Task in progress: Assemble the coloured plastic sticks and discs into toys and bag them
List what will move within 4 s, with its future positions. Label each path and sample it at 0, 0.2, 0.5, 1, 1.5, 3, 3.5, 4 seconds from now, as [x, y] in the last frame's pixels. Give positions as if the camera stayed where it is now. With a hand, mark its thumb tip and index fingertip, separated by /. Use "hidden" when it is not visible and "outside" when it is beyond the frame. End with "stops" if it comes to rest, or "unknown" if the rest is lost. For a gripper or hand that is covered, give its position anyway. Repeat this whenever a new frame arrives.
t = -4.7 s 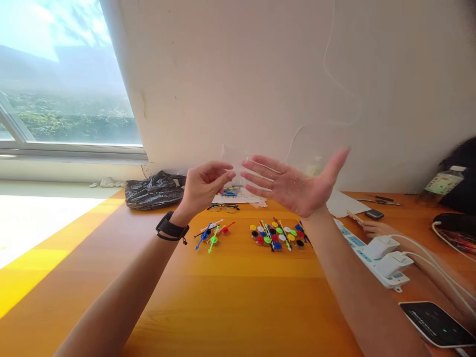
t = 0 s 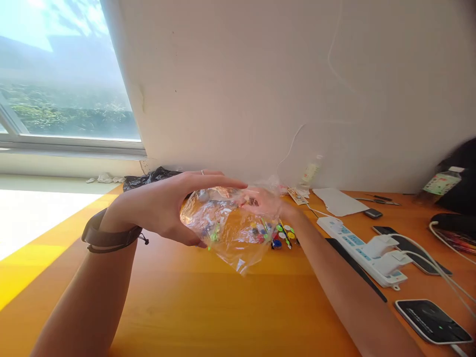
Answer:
clear plastic bag: [232, 226] [234, 230] [235, 198] [248, 190] [243, 188] [225, 224] [228, 231] [226, 227]
red stick-and-disc toy: [251, 201] [259, 186] [301, 161] [269, 181] [248, 199] [205, 235] stops
green stick-and-disc toy: [213, 236] [213, 236] [213, 236] [213, 236] [213, 236] hidden [249, 203] [251, 218]
left hand: [213, 245]/[247, 188] [212, 248]/[248, 188] [220, 227]/[240, 178] [245, 210]/[252, 169] [244, 207]/[249, 167] [221, 237]/[217, 202] [228, 246]/[220, 211] [230, 243]/[219, 208]
right hand: [244, 208]/[244, 209] [259, 188]/[261, 188] [304, 158]/[318, 155] [284, 174]/[280, 178] [266, 197]/[251, 195] unknown

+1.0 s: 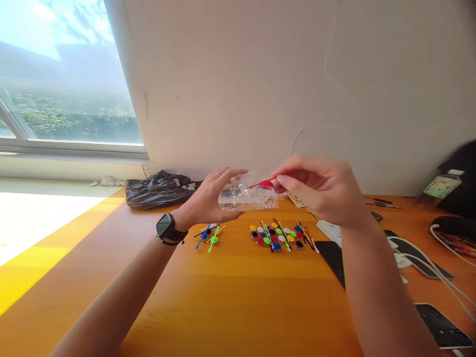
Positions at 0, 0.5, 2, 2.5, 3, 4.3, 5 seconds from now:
clear plastic bag: [247, 192] [242, 191] [225, 226] [228, 233] [225, 229] [212, 224] [217, 227]
red stick-and-disc toy: [266, 184] [246, 201] [205, 237] [207, 239] [207, 238] hidden [219, 242]
green stick-and-disc toy: [213, 239] [213, 239] hidden [249, 206] [250, 220] hidden [219, 236]
left hand: [244, 212]/[250, 173] [243, 210]/[248, 170] [221, 239]/[217, 204] [228, 248]/[220, 214] [230, 245]/[219, 210] unknown
right hand: [280, 178]/[277, 182] [263, 199]/[249, 198] unknown

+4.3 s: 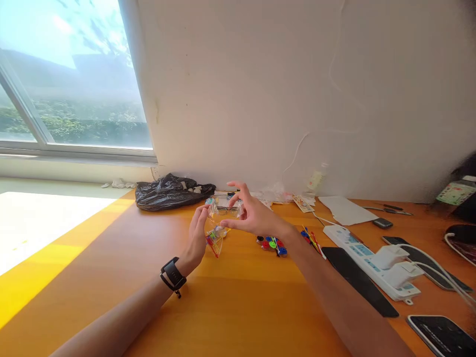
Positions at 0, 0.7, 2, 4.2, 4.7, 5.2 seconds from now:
clear plastic bag: [219, 226] [224, 230] [220, 217] [197, 201] [217, 220] [216, 222]
red stick-and-disc toy: hidden [225, 245] [216, 231] [196, 218] [214, 238] [213, 240]
green stick-and-disc toy: hidden [225, 239] [220, 226] [195, 213] [217, 234] [217, 235]
blue stick-and-disc toy: [212, 238] [212, 238] [212, 238] [230, 202] [223, 204] [214, 234]
right hand: [224, 226]/[225, 193] [239, 223]/[244, 229] [230, 216]/[229, 224] [240, 194]/[240, 194] [228, 194]/[221, 198] [217, 191]/[208, 193]

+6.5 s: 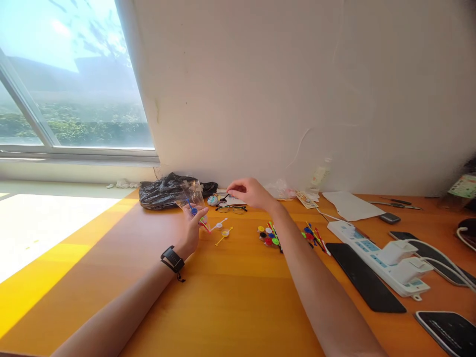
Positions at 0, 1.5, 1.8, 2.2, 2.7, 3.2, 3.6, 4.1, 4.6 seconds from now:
clear plastic bag: [193, 201] [216, 220] [212, 217] [222, 207] [237, 209] [225, 216] [229, 221] [227, 218] [192, 198]
red stick-and-disc toy: [202, 223] hidden hidden [220, 226] [226, 229] [233, 233] [234, 241] [234, 239] hidden
green stick-and-disc toy: hidden hidden hidden [225, 219] [241, 217] [229, 227] [232, 234] [229, 232] [199, 209]
blue stick-and-disc toy: [193, 211] [212, 225] [215, 220] [219, 214] [235, 213] [221, 224] [224, 232] [223, 229] [193, 209]
black stick-and-disc toy: [223, 199] [217, 222] [222, 219] [229, 216] [242, 221] [233, 230] [237, 236] [234, 234] [203, 208]
left hand: [207, 209]/[196, 208] [229, 225]/[217, 214] unknown
right hand: [229, 192]/[227, 195] [216, 208]/[215, 213] [219, 218]/[216, 220] [233, 199]/[234, 203] [249, 202]/[246, 203] [235, 215]/[236, 214] [235, 226]/[236, 216] [227, 208]/[236, 210] [224, 221]/[221, 221]

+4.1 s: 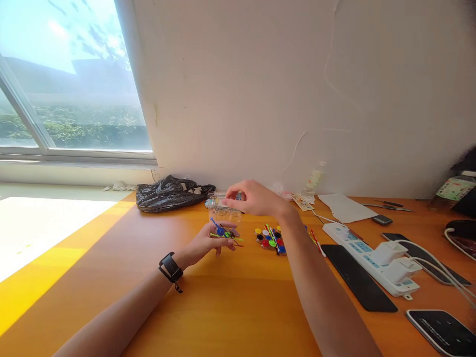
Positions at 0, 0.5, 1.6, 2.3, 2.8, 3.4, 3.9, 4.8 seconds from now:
clear plastic bag: [225, 220] [190, 200] [231, 228] [231, 229] [230, 231] [251, 267] [245, 250] [235, 232]
red stick-and-disc toy: [231, 241] hidden [237, 248] [235, 247] [234, 247] [249, 293] [246, 273] [237, 251]
green stick-and-disc toy: [227, 234] [197, 211] [234, 241] [233, 242] [233, 242] [245, 283] [243, 264] [235, 245]
blue stick-and-disc toy: [220, 231] [191, 212] [227, 239] [227, 239] [227, 238] [239, 273] [236, 258] [229, 242]
black stick-and-disc toy: [231, 236] [201, 210] [239, 242] [237, 244] [237, 243] [251, 288] [249, 268] [241, 246]
white stick-and-disc toy: hidden [216, 228] [253, 174] [237, 218] [233, 234] [252, 278] [250, 257] [240, 239]
yellow stick-and-disc toy: [223, 237] [223, 237] [223, 237] [223, 237] [223, 237] [223, 237] [231, 219] [253, 169]
left hand: [236, 243]/[237, 230] [208, 212]/[203, 208] [244, 249]/[241, 235] [245, 251]/[243, 240] [247, 250]/[242, 246] [252, 302]/[257, 291] [253, 280]/[254, 271] [246, 253]/[245, 248]
right hand: [224, 210]/[233, 213] [222, 223]/[218, 224] [251, 174]/[251, 173] [240, 206]/[229, 206] [235, 213]/[227, 214] [227, 218]/[223, 216] unknown

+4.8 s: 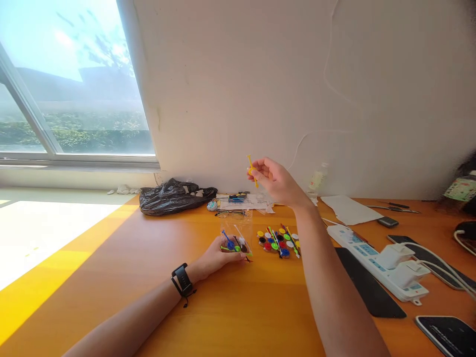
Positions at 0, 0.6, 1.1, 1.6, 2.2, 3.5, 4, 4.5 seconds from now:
clear plastic bag: [237, 234] [234, 233] [233, 232] [232, 232] [231, 230] [236, 213] [242, 201] [246, 203]
red stick-and-disc toy: [239, 254] [238, 251] [236, 249] [236, 250] hidden [239, 228] [241, 224] [242, 225]
green stick-and-disc toy: [237, 248] [236, 246] [235, 243] [235, 244] [234, 241] [238, 221] [241, 214] [246, 215]
blue stick-and-disc toy: [231, 245] [229, 243] [228, 242] [228, 243] [227, 239] [231, 219] [233, 209] [236, 210]
black stick-and-disc toy: [243, 249] [242, 246] [241, 243] [241, 243] [241, 241] [245, 220] [251, 215] [255, 216]
white stick-and-disc toy: [242, 241] [240, 237] [238, 235] [238, 236] [236, 234] [238, 214] [241, 204] [245, 205]
yellow stick-and-disc toy: [253, 172] [245, 179] [235, 190] [236, 210] [240, 232] [243, 212] [251, 203] [255, 204]
left hand: [249, 256]/[247, 250] [247, 253]/[245, 245] [247, 249]/[244, 244] [247, 247]/[244, 244] [243, 243]/[242, 242] [231, 198]/[231, 200] [235, 175]/[236, 173] [228, 180]/[234, 183]
right hand: [251, 170]/[252, 169] [243, 180]/[242, 176] [234, 191]/[234, 192] [238, 207]/[236, 210] [238, 218]/[242, 219] [244, 197]/[240, 179] [264, 178]/[261, 174] [276, 178]/[271, 182]

